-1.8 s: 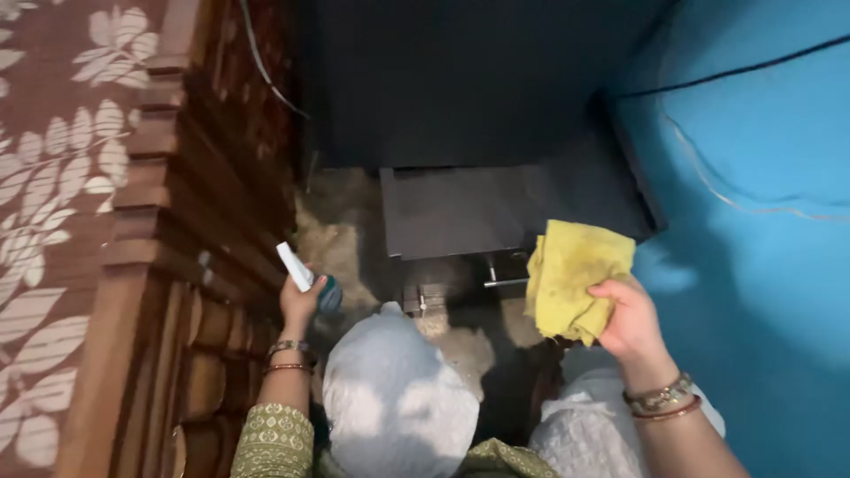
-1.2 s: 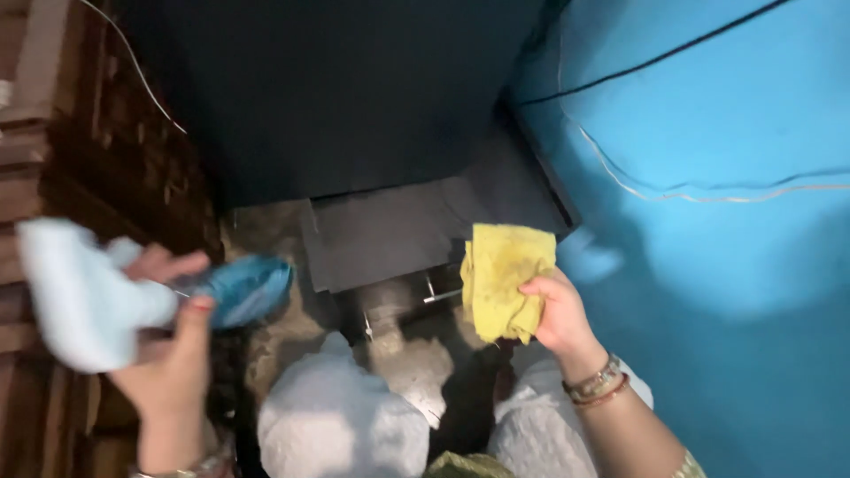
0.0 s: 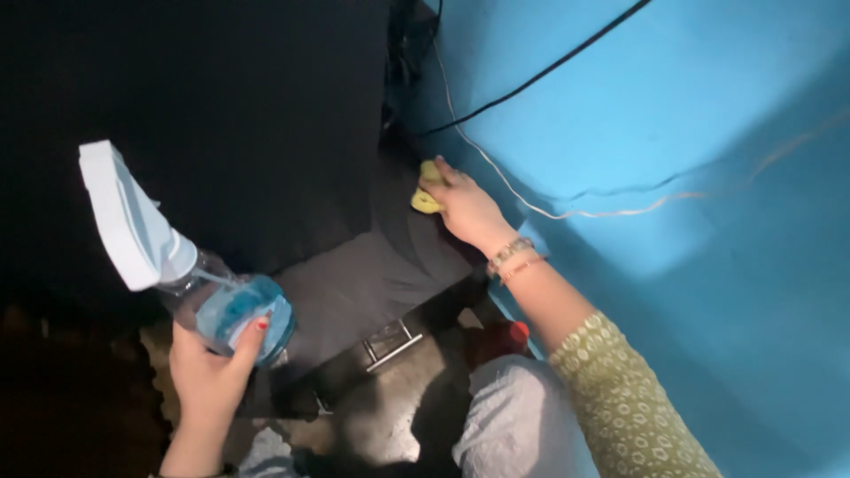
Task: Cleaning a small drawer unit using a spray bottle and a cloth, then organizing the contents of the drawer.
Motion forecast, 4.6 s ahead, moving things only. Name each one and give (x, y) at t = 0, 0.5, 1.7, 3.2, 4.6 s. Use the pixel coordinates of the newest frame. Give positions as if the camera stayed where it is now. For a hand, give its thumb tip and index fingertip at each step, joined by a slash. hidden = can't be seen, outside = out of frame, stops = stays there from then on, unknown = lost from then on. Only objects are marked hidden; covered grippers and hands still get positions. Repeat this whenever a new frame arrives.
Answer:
clear spray bottle with white trigger: (194, 276) (187, 281) (202, 243) (192, 243) (178, 240)
yellow cleaning cloth: (430, 189) (395, 118) (476, 238) (421, 164) (405, 156)
left hand: (261, 320)/(221, 287) (262, 323)/(237, 297) (265, 294)/(212, 268) (262, 295)/(237, 275) (254, 295)/(234, 276)
right hand: (445, 206)/(417, 181) (405, 115)/(397, 103) (488, 269)/(465, 237) (429, 174)/(416, 161) (387, 165)/(384, 137)

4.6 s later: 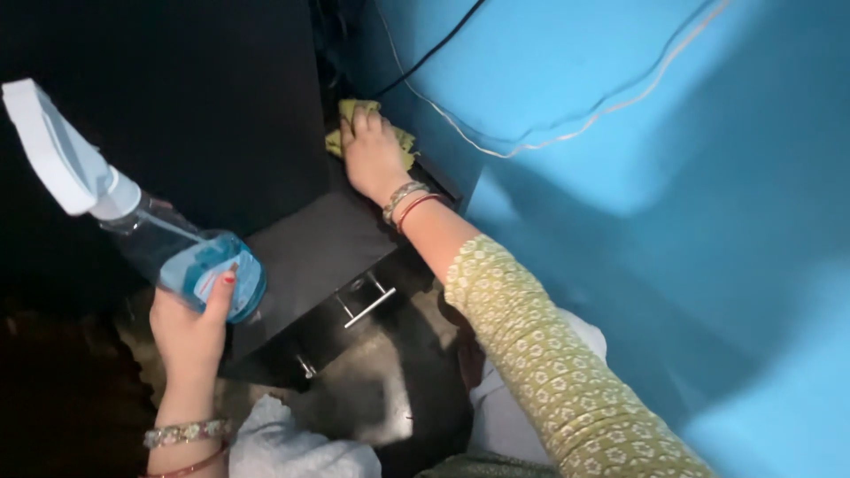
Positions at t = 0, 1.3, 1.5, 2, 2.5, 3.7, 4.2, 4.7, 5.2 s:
clear spray bottle with white trigger: (146, 226) (152, 235) (161, 229) (163, 223) (150, 235) (155, 218) (155, 219) (166, 220) (176, 222)
yellow cleaning cloth: (368, 133) (423, 138) (446, 164) (430, 148) (358, 126) (427, 144) (409, 159) (446, 187) (417, 201)
right hand: (351, 143)/(345, 116) (392, 168)/(394, 160) (407, 195)/(410, 188) (432, 161)/(433, 149) (362, 134)/(353, 122) (424, 164)/(429, 150) (402, 183)/(395, 169) (442, 221)/(440, 206) (381, 210)/(385, 178)

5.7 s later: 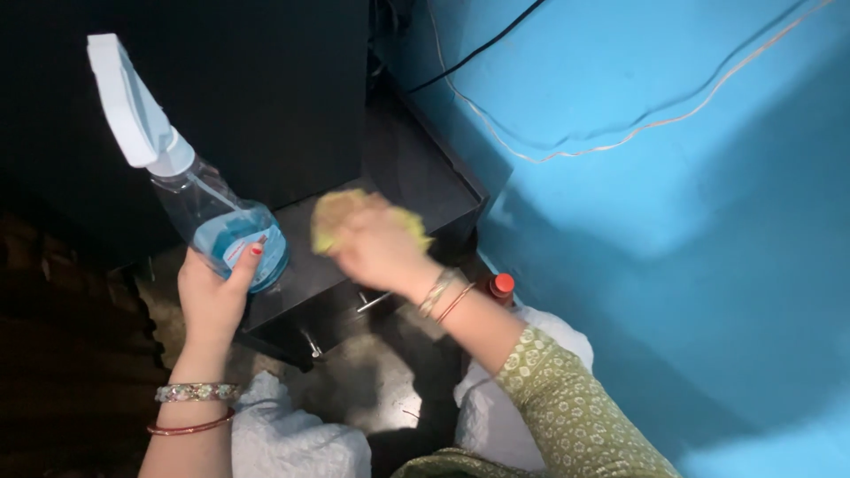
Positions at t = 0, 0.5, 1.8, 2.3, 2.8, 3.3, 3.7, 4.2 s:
clear spray bottle with white trigger: (194, 187) (191, 193) (176, 216) (159, 250) (159, 254) stops
yellow cleaning cloth: (361, 223) (348, 237) (393, 129) (375, 92) (367, 87) (374, 79) (361, 81) (364, 76)
left hand: (257, 246)/(238, 228) (255, 249)/(233, 233) (254, 262)/(240, 245) (246, 286)/(227, 267) (244, 289)/(226, 273) stops
right hand: (337, 252)/(345, 236) (332, 270)/(328, 235) (359, 135)/(355, 111) (333, 100)/(333, 90) (337, 110)/(334, 110) (329, 99)/(328, 85) (328, 110)/(328, 98) (323, 95)/(327, 64)

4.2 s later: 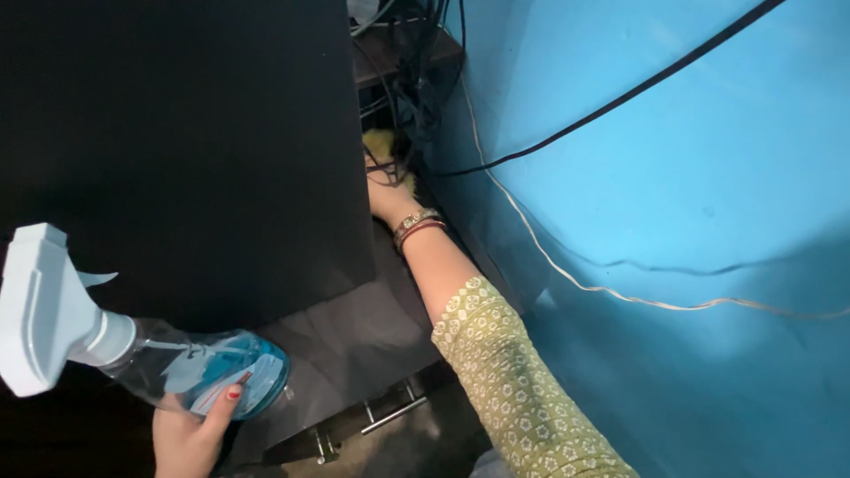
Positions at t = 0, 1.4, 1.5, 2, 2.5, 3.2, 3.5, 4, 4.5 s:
clear spray bottle with white trigger: (143, 351) (148, 351) (148, 353) (177, 339) (178, 334) (189, 328) (195, 332) (190, 309) (192, 305)
yellow cleaning cloth: (385, 157) (383, 166) (381, 160) (400, 176) (408, 233) (403, 210) (401, 201) (398, 186) (394, 190)
left hand: (234, 386)/(219, 367) (233, 390)/(219, 372) (234, 390)/(220, 370) (250, 382)/(241, 363) (244, 387)/(231, 363) (251, 378)/(243, 356) (253, 380)/(242, 355) (252, 365)/(241, 341) (250, 362)/(238, 336)
right hand: (341, 174)/(349, 142) (342, 182)/(346, 166) (345, 182)/(360, 154) (364, 188)/(374, 185) (402, 250)/(408, 230) (361, 190)/(367, 166) (363, 179)/(374, 166) (352, 201)/(352, 185) (384, 234)/(371, 214)

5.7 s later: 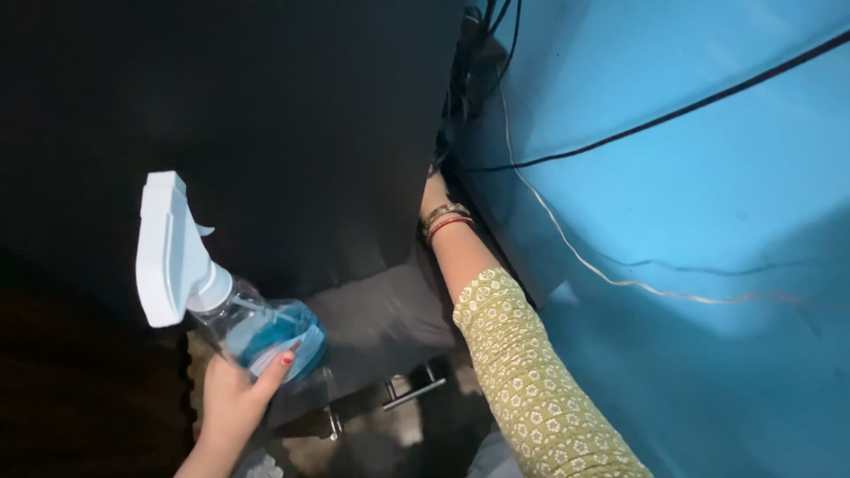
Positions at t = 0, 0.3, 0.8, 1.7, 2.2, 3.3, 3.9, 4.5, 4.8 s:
clear spray bottle with white trigger: (230, 305) (231, 308) (245, 297) (245, 297) (243, 308) (254, 280) (243, 278) (253, 267) (255, 273)
yellow cleaning cloth: hidden hidden (426, 178) (430, 190) hidden (445, 221) (459, 262) (442, 213) (437, 195)
left hand: (290, 353)/(283, 335) (291, 357)/(284, 338) (300, 348)/(291, 327) (295, 348)/(285, 327) (299, 351)/(284, 330) (302, 337)/(292, 314) (291, 336)/(279, 313) (296, 325)/(281, 301) (298, 328)/(285, 303)
right hand: (403, 174)/(405, 171) (391, 189)/(392, 184) (388, 204)/(389, 186) (406, 229)/(402, 184) (399, 169)/(394, 174) (424, 249)/(429, 215) (438, 291)/(437, 254) (417, 241)/(419, 204) (410, 221)/(416, 191)

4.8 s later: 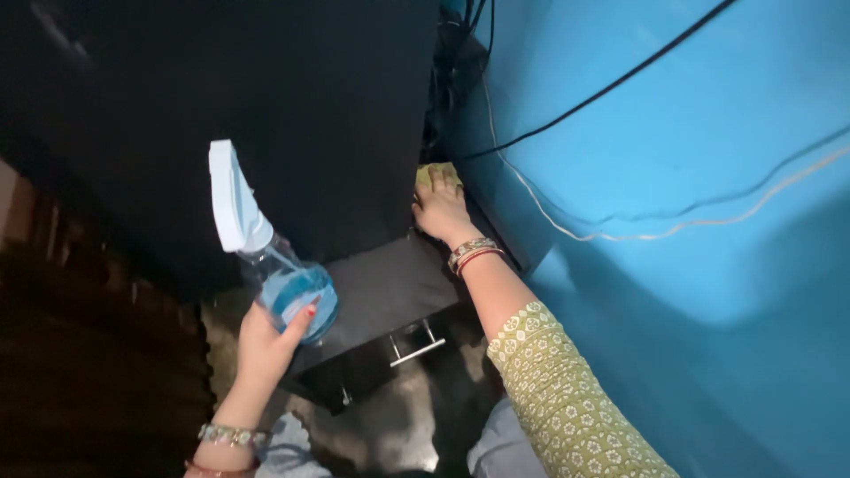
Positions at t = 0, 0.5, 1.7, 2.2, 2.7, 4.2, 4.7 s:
clear spray bottle with white trigger: (268, 258) (280, 285) (276, 264) (265, 269) (257, 267) (261, 268) (268, 273)
yellow cleaning cloth: (437, 181) hidden hidden (427, 232) (457, 262) (450, 241) (360, 306)
left hand: (311, 307)/(298, 285) (321, 326)/(311, 306) (314, 315)/(306, 296) (305, 322)/(294, 301) (302, 323)/(283, 303) stops
right hand: (413, 208)/(417, 179) (403, 155)/(424, 137) (394, 189)/(392, 177) (433, 262)/(411, 231) (473, 290)/(457, 257) (422, 257)/(431, 217) (355, 339)/(325, 304)

